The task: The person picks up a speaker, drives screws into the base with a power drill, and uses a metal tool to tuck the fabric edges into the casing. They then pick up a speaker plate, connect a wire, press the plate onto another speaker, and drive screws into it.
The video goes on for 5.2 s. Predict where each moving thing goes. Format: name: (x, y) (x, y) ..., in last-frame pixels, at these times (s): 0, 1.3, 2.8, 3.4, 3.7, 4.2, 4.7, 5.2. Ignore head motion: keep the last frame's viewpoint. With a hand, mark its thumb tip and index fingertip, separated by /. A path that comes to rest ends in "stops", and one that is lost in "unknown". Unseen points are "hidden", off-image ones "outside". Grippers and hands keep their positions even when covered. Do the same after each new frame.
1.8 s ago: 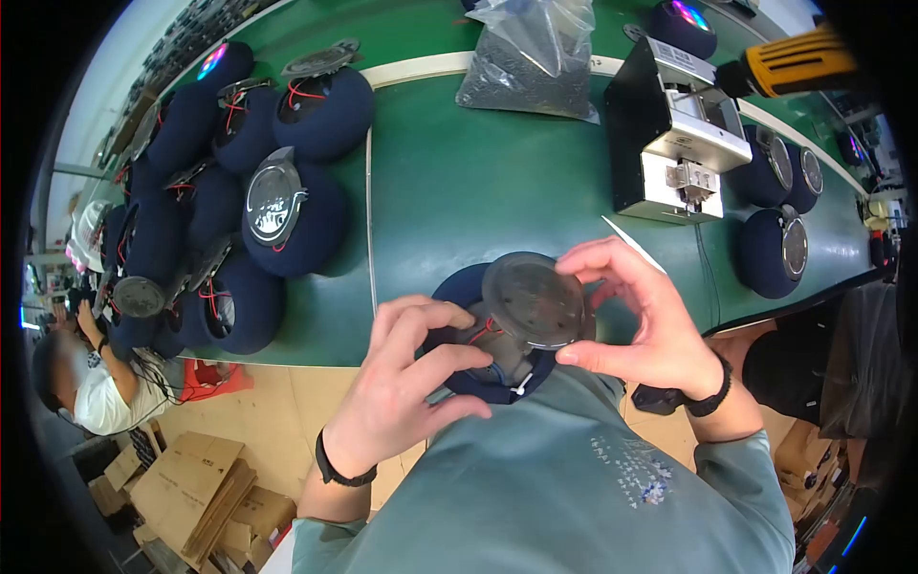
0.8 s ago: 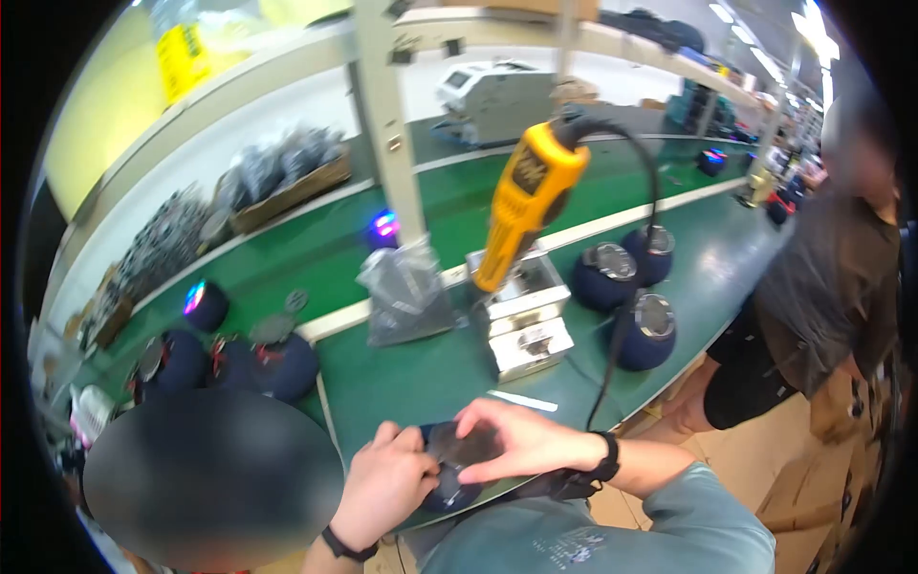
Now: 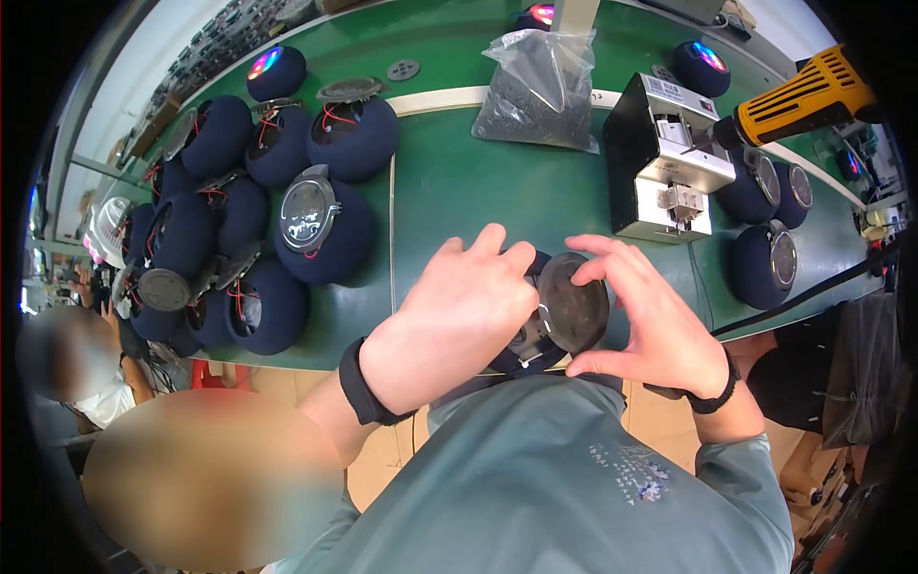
navy fabric-covered round speaker: (534, 319) (509, 302) (497, 300) (499, 300) (498, 298) (503, 295) (513, 293) (516, 296)
round glossy speaker plate: (572, 303) (564, 306) (524, 307) (523, 307) (520, 309) (521, 311) stops
left hand: (494, 318)/(497, 316) (492, 317)/(490, 299) (469, 325)/(465, 308) (471, 330)/(467, 307) (487, 344)/(476, 288) (522, 374)/(513, 260) (523, 365)/(529, 263) (523, 372)/(535, 268)
right hand: (574, 362)/(587, 280) (571, 370)/(569, 289) (535, 369)/(518, 304) (538, 368)/(515, 304) (535, 372)/(513, 310) (532, 367)/(520, 269) (542, 364)/(541, 257) (543, 367)/(542, 264)

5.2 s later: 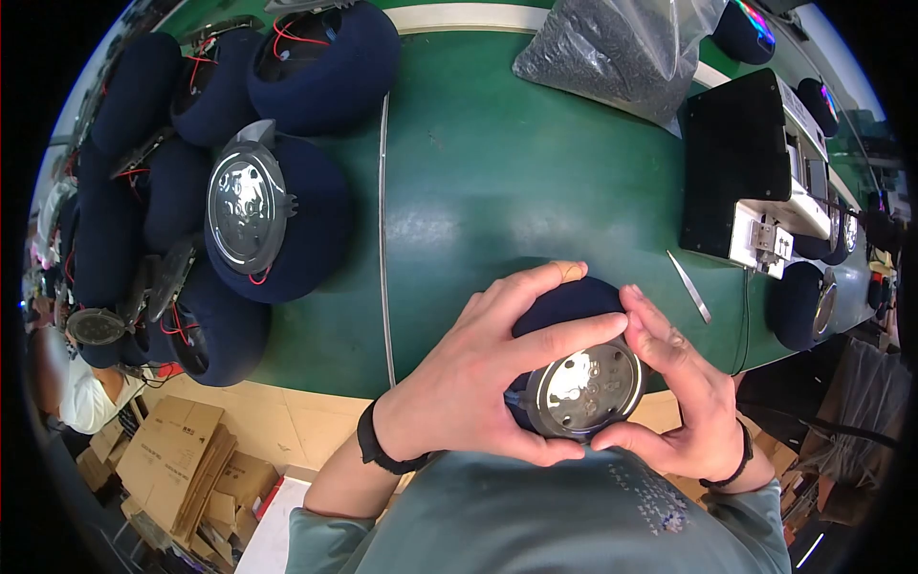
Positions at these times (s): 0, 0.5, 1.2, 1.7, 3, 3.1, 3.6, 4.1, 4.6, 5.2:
navy fabric-covered round speaker: (574, 353) (598, 360) (640, 358) (639, 357) (631, 353) (630, 353) (631, 352) (640, 353) (639, 355) (633, 352)
round glossy speaker plate: (585, 386) (596, 383) (635, 375) stops
left hand: (568, 449)/(612, 326) (586, 437)/(627, 328) (621, 424)/(659, 318) (618, 428)/(659, 316) unknown

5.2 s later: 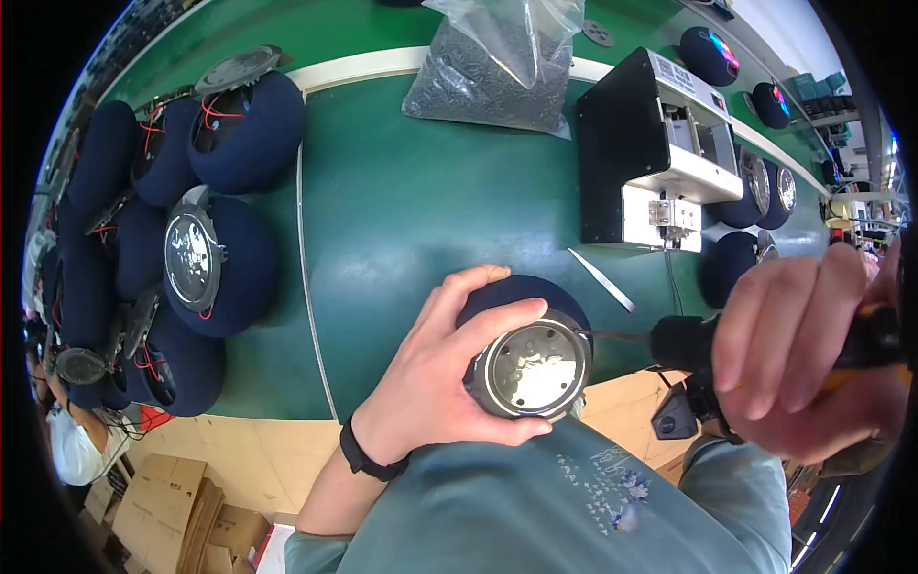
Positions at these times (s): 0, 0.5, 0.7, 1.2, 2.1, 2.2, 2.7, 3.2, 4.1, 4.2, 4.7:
yellow electric screwdriver: (818, 352) (810, 365) (805, 364) (795, 381) (806, 361) (801, 354) (845, 252) (828, 215) (790, 356) (785, 348) (779, 393)

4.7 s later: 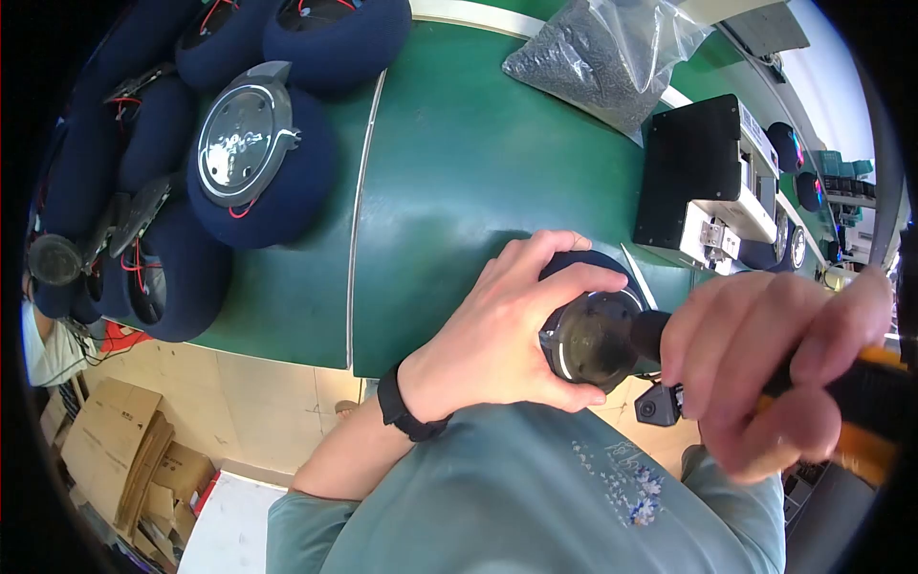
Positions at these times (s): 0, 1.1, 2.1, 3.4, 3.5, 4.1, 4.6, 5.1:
navy fabric-covered round speaker: (588, 320) (596, 343) (592, 339) (592, 340) (593, 340) (596, 340) (597, 344) (567, 320)
round glossy speaker plate: (598, 337) (603, 295) (597, 289) (605, 289) (606, 288) (612, 294) (614, 299) (572, 319)
yellow electric screwdriver: (810, 387) (844, 194) stops
metal tweezers: (640, 277) hidden (678, 402) (658, 419) (656, 420) (668, 416) (656, 421) (649, 368)
left hand: (581, 389)/(612, 284) (590, 405)/(605, 273) (582, 402)/(601, 267) (565, 399)/(637, 307) (569, 398)/(636, 309) (568, 396)/(640, 309) (568, 400)/(641, 318) (534, 396)/(604, 373)
right hand: (809, 391)/(792, 241) (651, 296)/(654, 284) (638, 378)/(653, 373) (617, 401)/(636, 396) (616, 399)/(634, 396) (628, 393)/(642, 391) (620, 389)/(632, 392) (633, 297)/(646, 286)

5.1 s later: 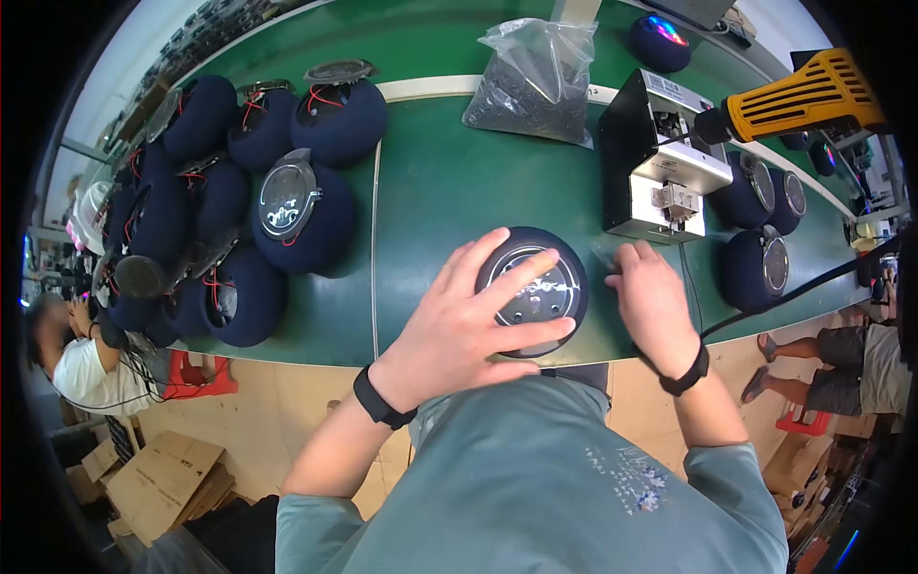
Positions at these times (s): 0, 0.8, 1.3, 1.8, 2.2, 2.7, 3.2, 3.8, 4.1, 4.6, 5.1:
yellow electric screwdriver: (792, 100) (800, 103) (809, 199) (810, 228) (787, 320) (781, 364) (840, 239) (798, 162) (802, 307) (767, 352) (763, 315)
metal tweezers: (613, 320) (617, 289) stops
left hand: (521, 368)/(566, 328) (542, 339)/(523, 227) (541, 341)/(521, 234) (540, 338)/(524, 238) (542, 336)/(527, 238) (539, 334)/(529, 255) (545, 336)/(535, 293) (540, 338)/(530, 292) (541, 339)/(535, 293) (544, 334)/(534, 284) (538, 336)/(506, 228)

